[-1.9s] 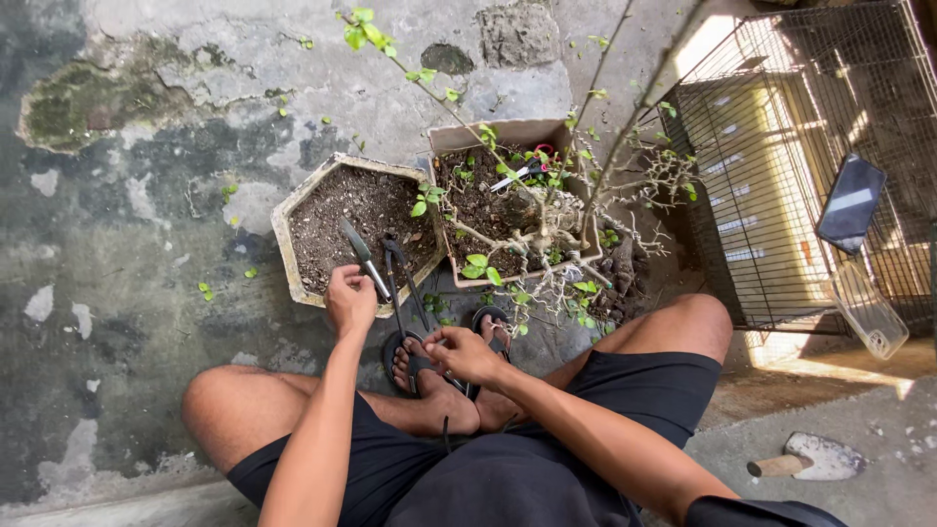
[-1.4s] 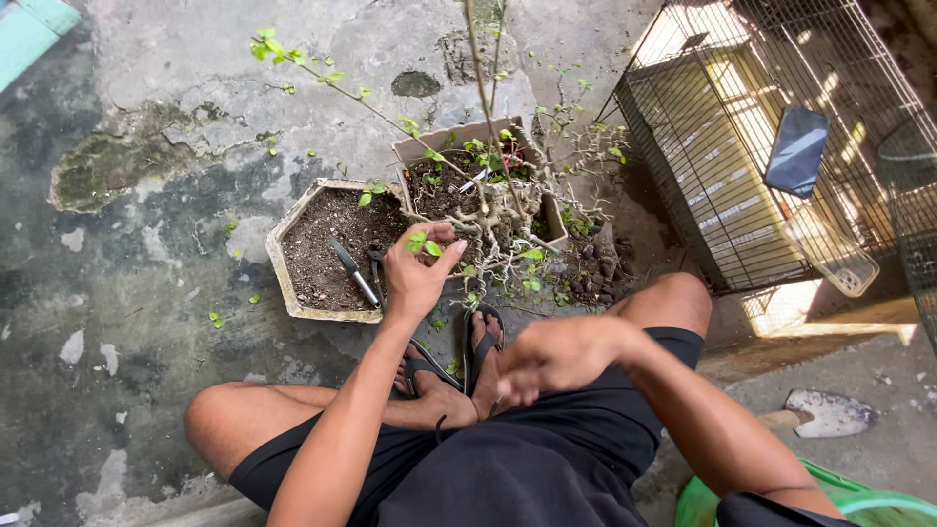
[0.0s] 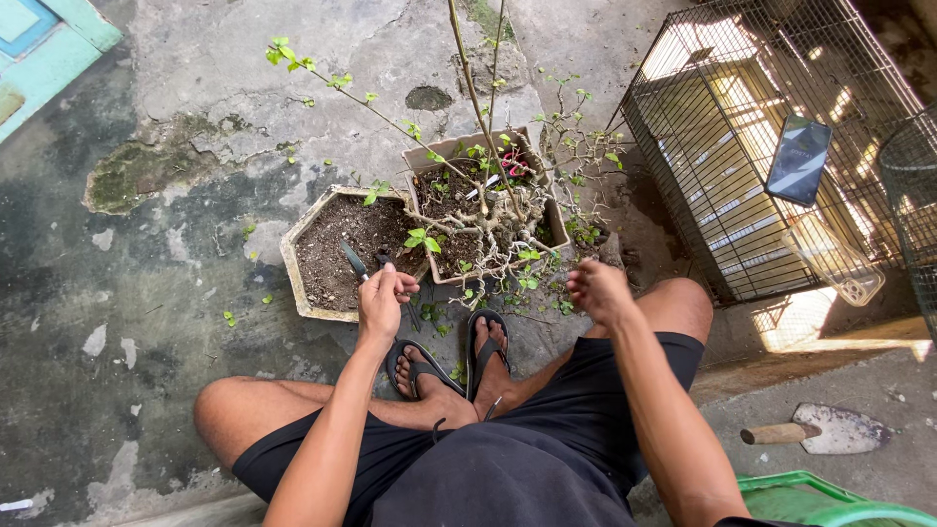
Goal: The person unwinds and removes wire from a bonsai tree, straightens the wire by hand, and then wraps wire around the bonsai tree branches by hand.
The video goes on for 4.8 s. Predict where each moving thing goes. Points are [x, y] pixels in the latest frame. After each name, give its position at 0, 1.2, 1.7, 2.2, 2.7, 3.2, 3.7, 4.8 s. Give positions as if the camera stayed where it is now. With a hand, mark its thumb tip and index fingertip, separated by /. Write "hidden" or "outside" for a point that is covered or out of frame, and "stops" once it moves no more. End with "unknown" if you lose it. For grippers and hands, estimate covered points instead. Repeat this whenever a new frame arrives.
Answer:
left hand: [388, 263]/[401, 285] [446, 288]/[454, 289] [431, 282]/[432, 286] [414, 244]/[408, 235] [422, 237]/[415, 227] [426, 230]/[420, 226] [421, 295]/[421, 294] [477, 346]/[464, 350]
right hand: [581, 258]/[577, 269] [567, 242]/[578, 239] [557, 259]/[561, 265] [541, 231]/[533, 217] [553, 225]/[548, 222] [552, 246]/[548, 243] [538, 286]/[530, 284] [542, 254]/[536, 271]

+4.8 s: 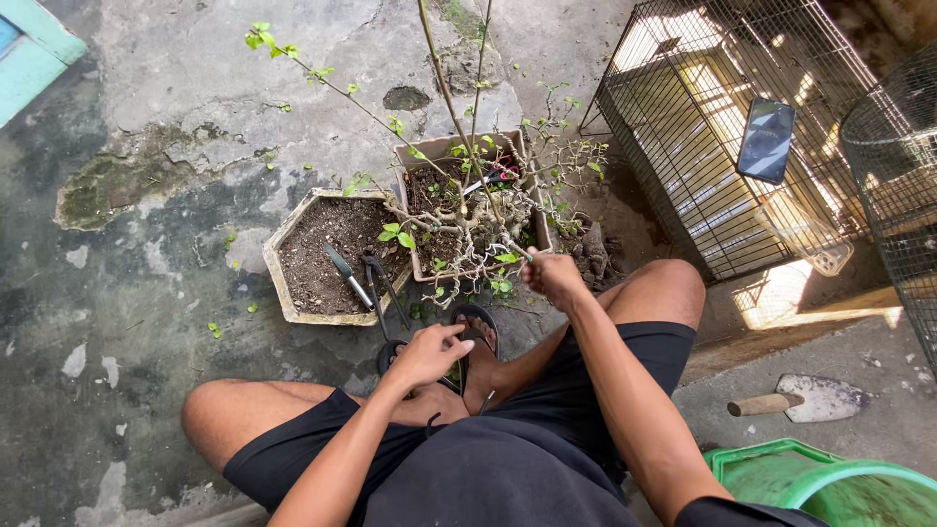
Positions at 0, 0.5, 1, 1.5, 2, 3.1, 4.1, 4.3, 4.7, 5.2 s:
thin silver bonsai wire: [498, 265] [498, 265] [493, 248] [487, 249] [480, 256] [515, 243] [502, 250] stops
left hand: [471, 344]/[458, 349] [416, 360]/[405, 370] [490, 265]/[484, 250] [480, 267]/[480, 243] [469, 267]/[473, 248] [492, 258]/[492, 256] [422, 337]/[435, 335] [441, 312]/[450, 311] [458, 294]/[468, 294] [462, 300]/[471, 296]
right hand: [530, 249]/[526, 266] [520, 267]/[519, 269] [512, 264]/[490, 245] [496, 246]/[487, 241] [494, 253]/[490, 249] [517, 245]/[528, 245] [521, 238]/[493, 244] [510, 242]/[493, 246] [511, 249]/[503, 251] [514, 247]/[496, 242]

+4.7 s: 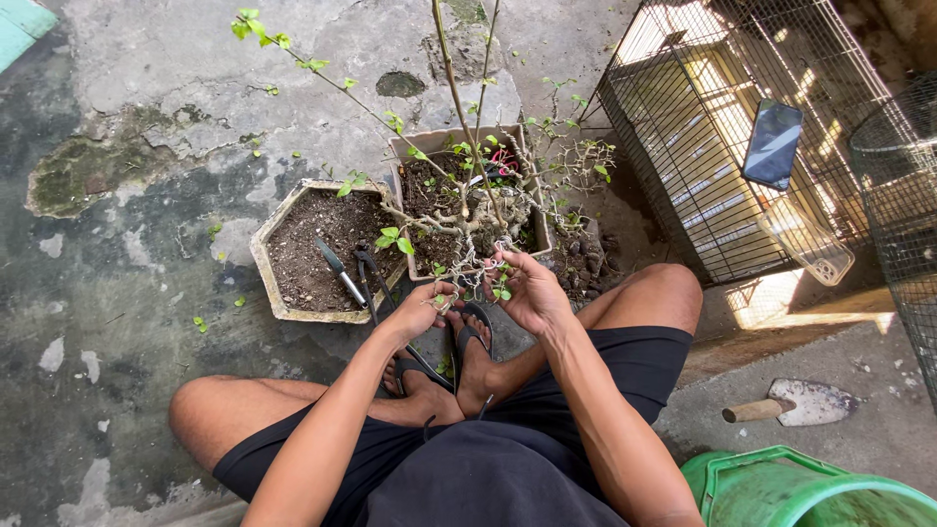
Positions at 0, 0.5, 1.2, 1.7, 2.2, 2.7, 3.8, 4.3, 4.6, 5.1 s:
thin silver bonsai wire: [499, 252] [500, 253] [493, 257] [487, 266] [488, 239] [483, 240] [480, 262] [499, 246] [486, 254] [476, 260]
left hand: [452, 295]/[462, 294] [456, 302]/[465, 297] [457, 305]/[466, 299] [467, 272]/[479, 270] [456, 230]/[480, 237] [459, 227]/[468, 231] [495, 259]/[485, 238] [480, 267]/[483, 259] [432, 313]/[434, 308] [395, 324]/[398, 316]
right hand: [509, 253]/[500, 254] [512, 251]/[492, 243] [504, 249]/[492, 248] [505, 266]/[493, 264] [510, 255]/[508, 252] [516, 243]/[517, 235] [502, 272]/[485, 258] [519, 269]/[505, 269] [502, 248]/[470, 244] [485, 247]/[477, 254]

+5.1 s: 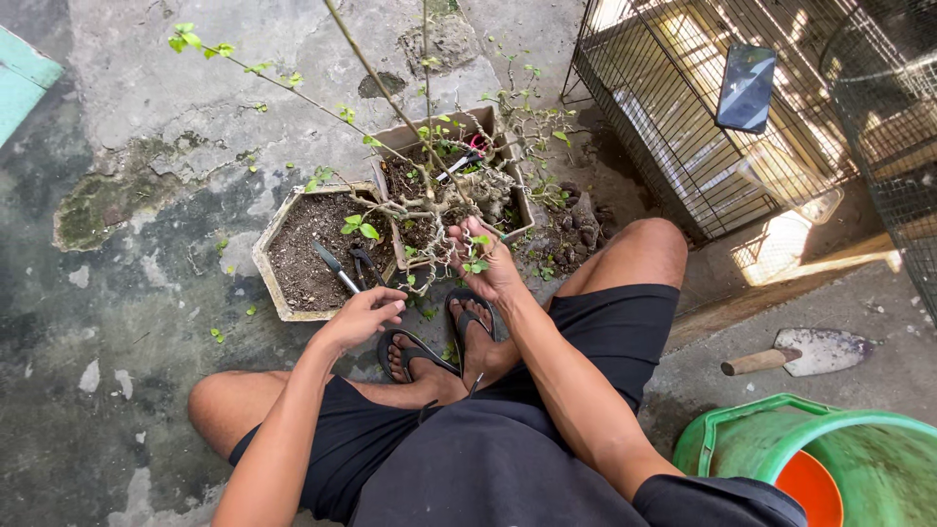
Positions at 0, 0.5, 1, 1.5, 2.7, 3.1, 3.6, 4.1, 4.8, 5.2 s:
thin silver bonsai wire: [468, 234] [450, 235] [442, 239] [437, 250] [443, 258] stops
left hand: [400, 305]/[405, 299] [416, 297]/[420, 293] [427, 284]/[432, 279] [427, 279]/[423, 267] [437, 267]/[446, 262] [437, 264]/[449, 261] [436, 265]/[447, 260] [451, 274]/[451, 261] [449, 273]/[453, 274] [446, 275]/[451, 275]
right hand: [475, 220]/[469, 228] [444, 228]/[440, 225] [431, 235]/[434, 238] [443, 237]/[441, 240] [452, 244]/[444, 244] [457, 242]/[449, 246] stops

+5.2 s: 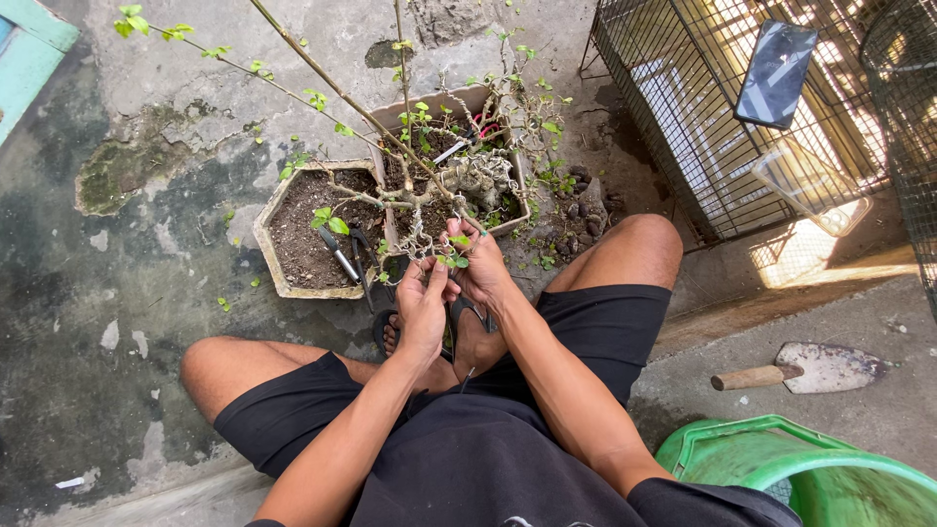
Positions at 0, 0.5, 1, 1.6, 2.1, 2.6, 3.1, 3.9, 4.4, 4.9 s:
thin silver bonsai wire: [445, 247] [447, 248] [451, 245] [447, 248] [448, 248] [449, 252] [465, 248] [492, 231] stops
left hand: [441, 264]/[446, 264] [443, 265]/[448, 264] [447, 263]/[449, 264] [444, 265]/[447, 262] [444, 268]/[449, 265] [435, 267]/[441, 271] [453, 296]/[463, 288] [461, 244]/[472, 237] [483, 214]/[498, 200] [491, 212]/[496, 217]
right hand: [455, 222]/[451, 226] [457, 224]/[451, 227] [461, 221]/[469, 218] [451, 250]/[453, 231] [451, 242]/[455, 227] [462, 248]/[467, 230] [470, 241]/[465, 231] [518, 217]/[506, 214] [516, 247]/[502, 231] [517, 229]/[505, 233]

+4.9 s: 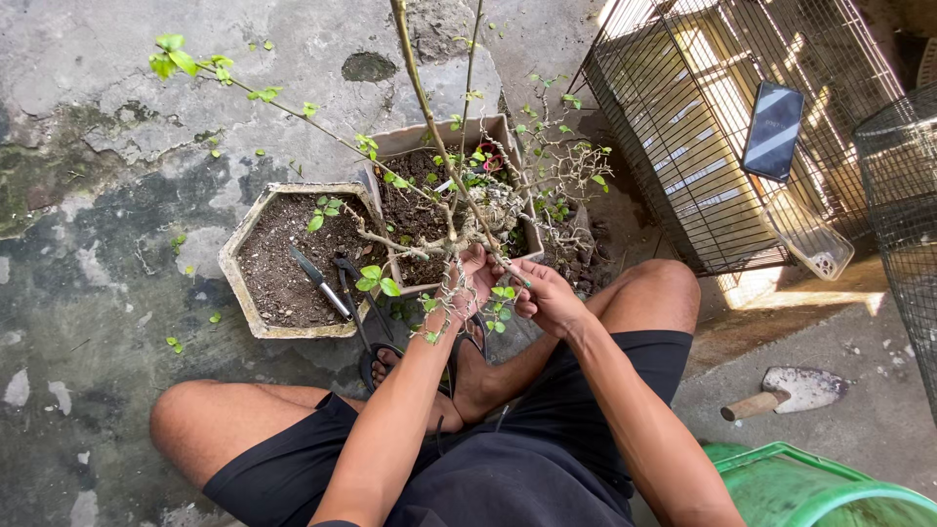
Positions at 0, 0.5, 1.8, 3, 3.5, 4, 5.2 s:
left hand: [480, 246]/[486, 252] [478, 246]/[482, 250] [484, 255]/[493, 236] [471, 254]/[482, 258] [465, 255]/[471, 253] [464, 263]/[472, 262] [472, 287]/[485, 287]
right hand: [516, 269]/[503, 272] [520, 263]/[517, 258] [524, 270]/[505, 258] [524, 270]/[503, 252] [520, 260]/[506, 253] [513, 261]/[502, 261] [506, 274]/[499, 278]

